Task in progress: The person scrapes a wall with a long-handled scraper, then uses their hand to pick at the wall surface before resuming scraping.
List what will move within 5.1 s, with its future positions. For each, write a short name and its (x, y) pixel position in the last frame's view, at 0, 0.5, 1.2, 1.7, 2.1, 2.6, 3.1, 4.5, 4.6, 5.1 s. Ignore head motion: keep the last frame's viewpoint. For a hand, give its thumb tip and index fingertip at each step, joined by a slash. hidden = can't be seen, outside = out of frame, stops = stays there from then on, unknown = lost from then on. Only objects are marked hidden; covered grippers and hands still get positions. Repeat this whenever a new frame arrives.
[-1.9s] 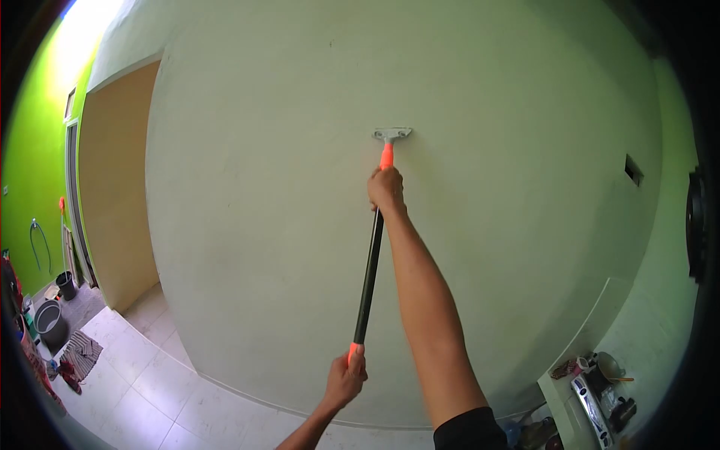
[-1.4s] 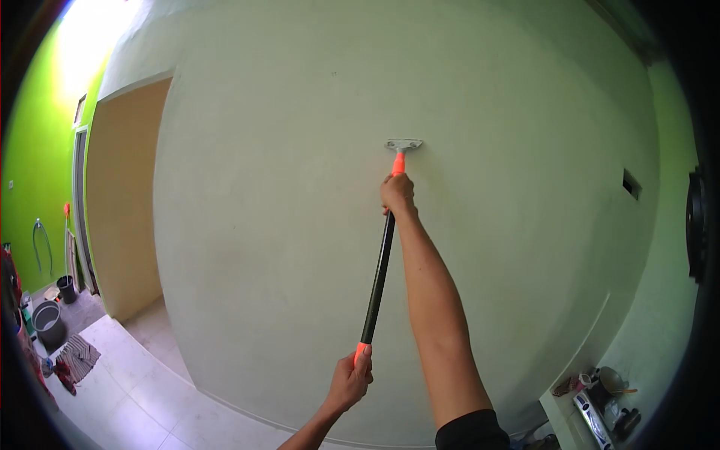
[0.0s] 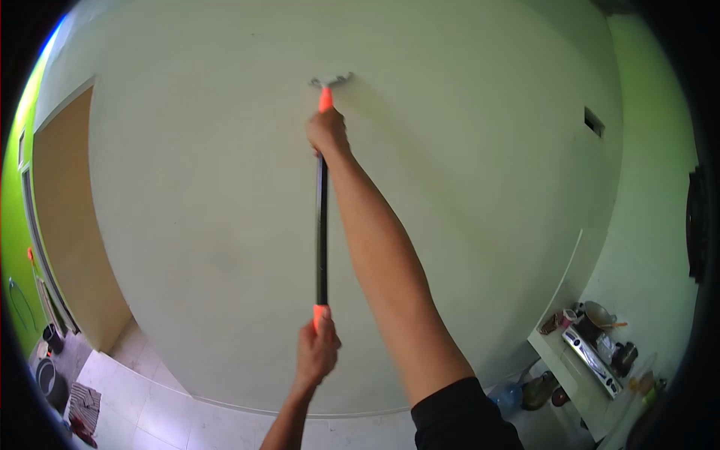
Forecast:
long-handled scraper with orange grips: (322, 193) (304, 350) (393, 388) (492, 366) (500, 355) (534, 240) (528, 232) (523, 220) (523, 219) (519, 229)
left hand: (324, 311)/(331, 339) (339, 426)/(350, 440) outside (471, 438)/outside (492, 419)/(489, 435) (538, 317)/(537, 327) (541, 307)/(541, 321) (533, 298)/(532, 308) (530, 299)/(530, 310) (526, 315)/(524, 333)
right hand: (317, 122)/(319, 129) (284, 299)/(297, 293) (405, 340)/(403, 345) (500, 313)/(494, 319) (503, 304)/(497, 309) (526, 184)/(520, 194) (510, 172)/(505, 183) (505, 151)/(498, 166) (506, 151)/(500, 166) (503, 161)/(498, 178)

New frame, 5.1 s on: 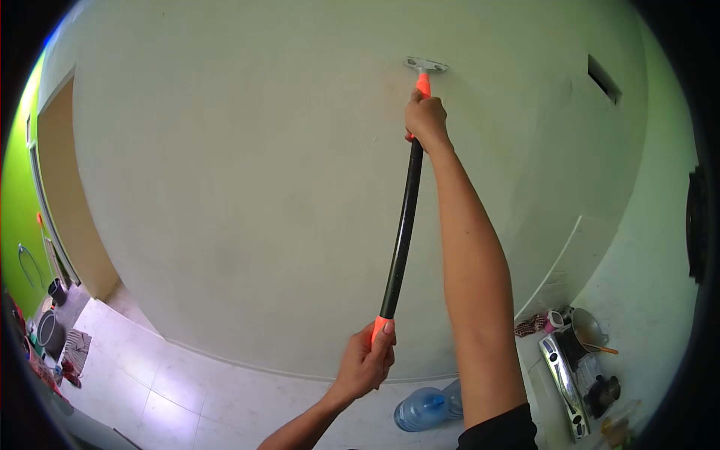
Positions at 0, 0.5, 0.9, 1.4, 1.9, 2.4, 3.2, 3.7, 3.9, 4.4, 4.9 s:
long-handled scraper with orange grips: (412, 182) (427, 165) (435, 163) (442, 171) (440, 167) (445, 142) (444, 164) (441, 172) (442, 171) (446, 157) (450, 155)
left hand: (388, 320)/(390, 346) (406, 315)/(407, 337) (412, 313)/(409, 334) (426, 314)/(423, 333) (426, 308)/(422, 331) (431, 285)/(427, 312) (431, 305)/(426, 331) (429, 316)/(425, 338) (432, 312)/(428, 337) (435, 300)/(431, 327) (440, 301)/(437, 326)
right hand: (415, 88)/(411, 113) (429, 76)/(424, 102) (434, 80)/(432, 103) (438, 83)/(436, 108) (436, 77)/(435, 100) (438, 59)/(436, 84) (439, 74)/(439, 97) (435, 86)/(433, 108) (436, 81)/(434, 103) (437, 74)/(438, 94) (440, 71)/(440, 92)

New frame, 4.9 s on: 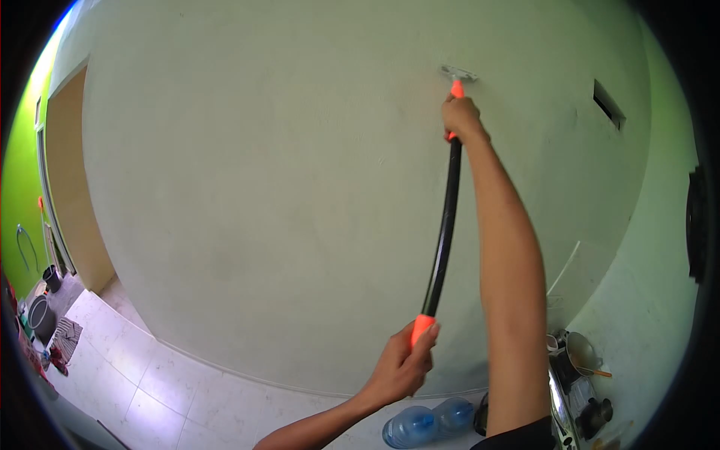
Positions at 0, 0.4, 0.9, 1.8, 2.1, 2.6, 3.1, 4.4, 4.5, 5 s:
long-handled scraper with orange grips: (453, 180) (445, 192) (457, 167) (463, 127) (463, 134) (489, 136) (485, 141) (472, 101) (474, 98) (408, 149)
left hand: (435, 323)/(430, 346) (427, 328)/(420, 351) (442, 310)/(439, 330) (458, 269)/(453, 295) (461, 271)/(455, 299) (487, 266)/(480, 293) (485, 275)/(478, 301) (481, 228)/(475, 256) (481, 225)/(476, 251) (408, 301)/(410, 320)
right hand: (448, 95)/(447, 116) (443, 104)/(442, 124) (446, 83)/(447, 102) (448, 53)/(450, 72) (451, 57)/(450, 74) (470, 60)/(472, 81) (470, 61)/(470, 81) (460, 41)/(458, 47) (459, 36)/(458, 47) (410, 60)/(412, 83)

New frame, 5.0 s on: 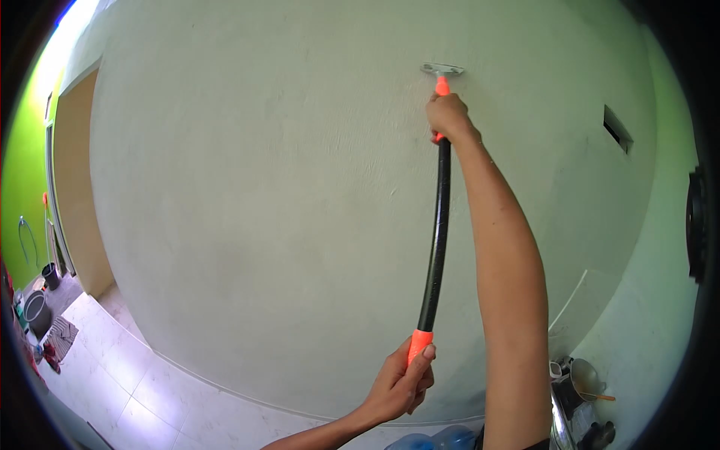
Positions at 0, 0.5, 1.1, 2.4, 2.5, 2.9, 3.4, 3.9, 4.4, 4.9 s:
long-handled scraper with orange grips: (443, 182) (451, 151) (452, 130) (380, 337) (366, 386) (345, 415) (352, 427) (415, 385) (436, 339) (428, 330)
left hand: (443, 336)/(441, 354) (447, 303)/(448, 326) (453, 285)/(453, 312) (358, 441)/outside outside outside outside/(327, 447) (427, 370)/(436, 368) (443, 320)/(450, 332) (435, 308)/(442, 325)
right hand: (440, 90)/(441, 113) (436, 73)/(440, 94) (435, 59)/(438, 80) (380, 255)/(387, 265) (372, 321)/(380, 324) outside outside outside (444, 444)/(444, 429) (439, 433)/(441, 414)

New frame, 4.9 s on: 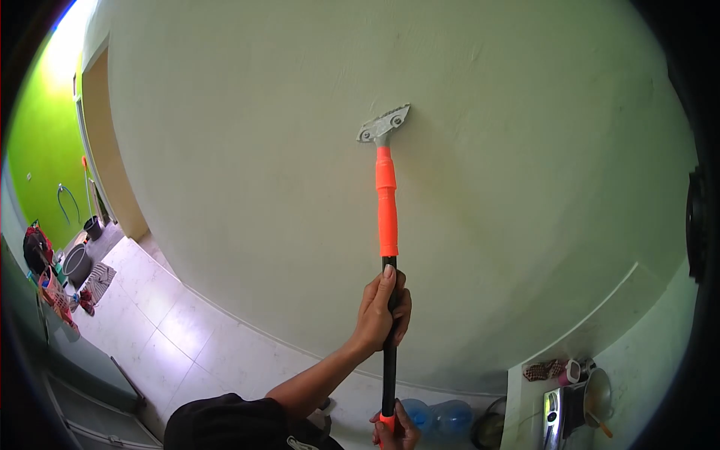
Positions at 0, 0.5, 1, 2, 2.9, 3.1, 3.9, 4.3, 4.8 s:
long-handled scraper with orange grips: (389, 292) (388, 263) (391, 292) (398, 281) (399, 292) (395, 274) (408, 295) (473, 272) (484, 241)
left hand: (385, 265)/(399, 291) (385, 239)/(398, 268) (391, 254)/(400, 284) (400, 246)/(406, 278) (403, 251)/(406, 282) (403, 240)/(404, 272) (420, 257)/(419, 286) (501, 231)/(489, 262) (510, 205)/(501, 237)
right hand: (377, 425)/(392, 403) (383, 408)/(392, 387) (379, 422)/(391, 401) (382, 421)/(387, 405) (380, 422)/(380, 414) (380, 418)/(381, 405) (388, 421)/(405, 399) (420, 416)/(424, 397) (425, 408)/(438, 381)

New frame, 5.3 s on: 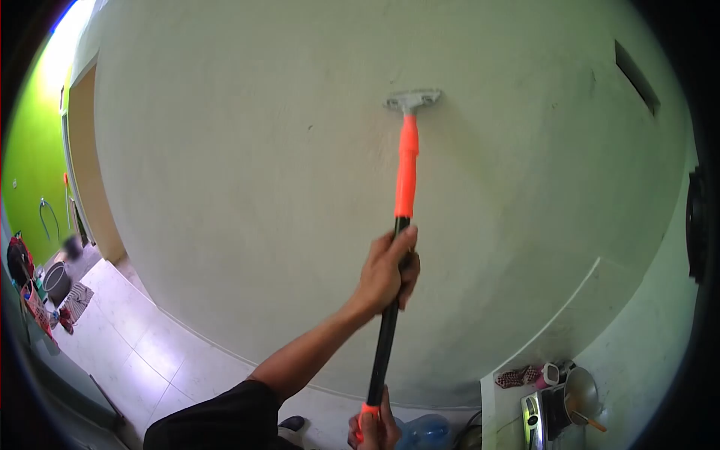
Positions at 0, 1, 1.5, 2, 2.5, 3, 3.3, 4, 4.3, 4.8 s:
long-handled scraper with orange grips: (398, 259) (396, 239) (395, 260) (393, 244) (398, 225) (390, 246) (398, 229) (361, 367) (314, 423) (306, 431)
left hand: (413, 218)/(412, 245) (413, 203)/(406, 231) (415, 216)/(409, 243) (414, 203)/(406, 230) (419, 187)/(412, 215) (412, 198)/(406, 225) (415, 191)/(410, 219) (362, 340)/(364, 357) (306, 392)/(313, 409) (300, 409)/(308, 425)
right hand: (365, 411)/(377, 386) (357, 402)/(366, 380) (356, 410)/(365, 388) (356, 402)/(375, 374) (356, 392)/(377, 364) (354, 400)/(374, 372) (361, 391)/(380, 363) outside/(371, 443) outside outside

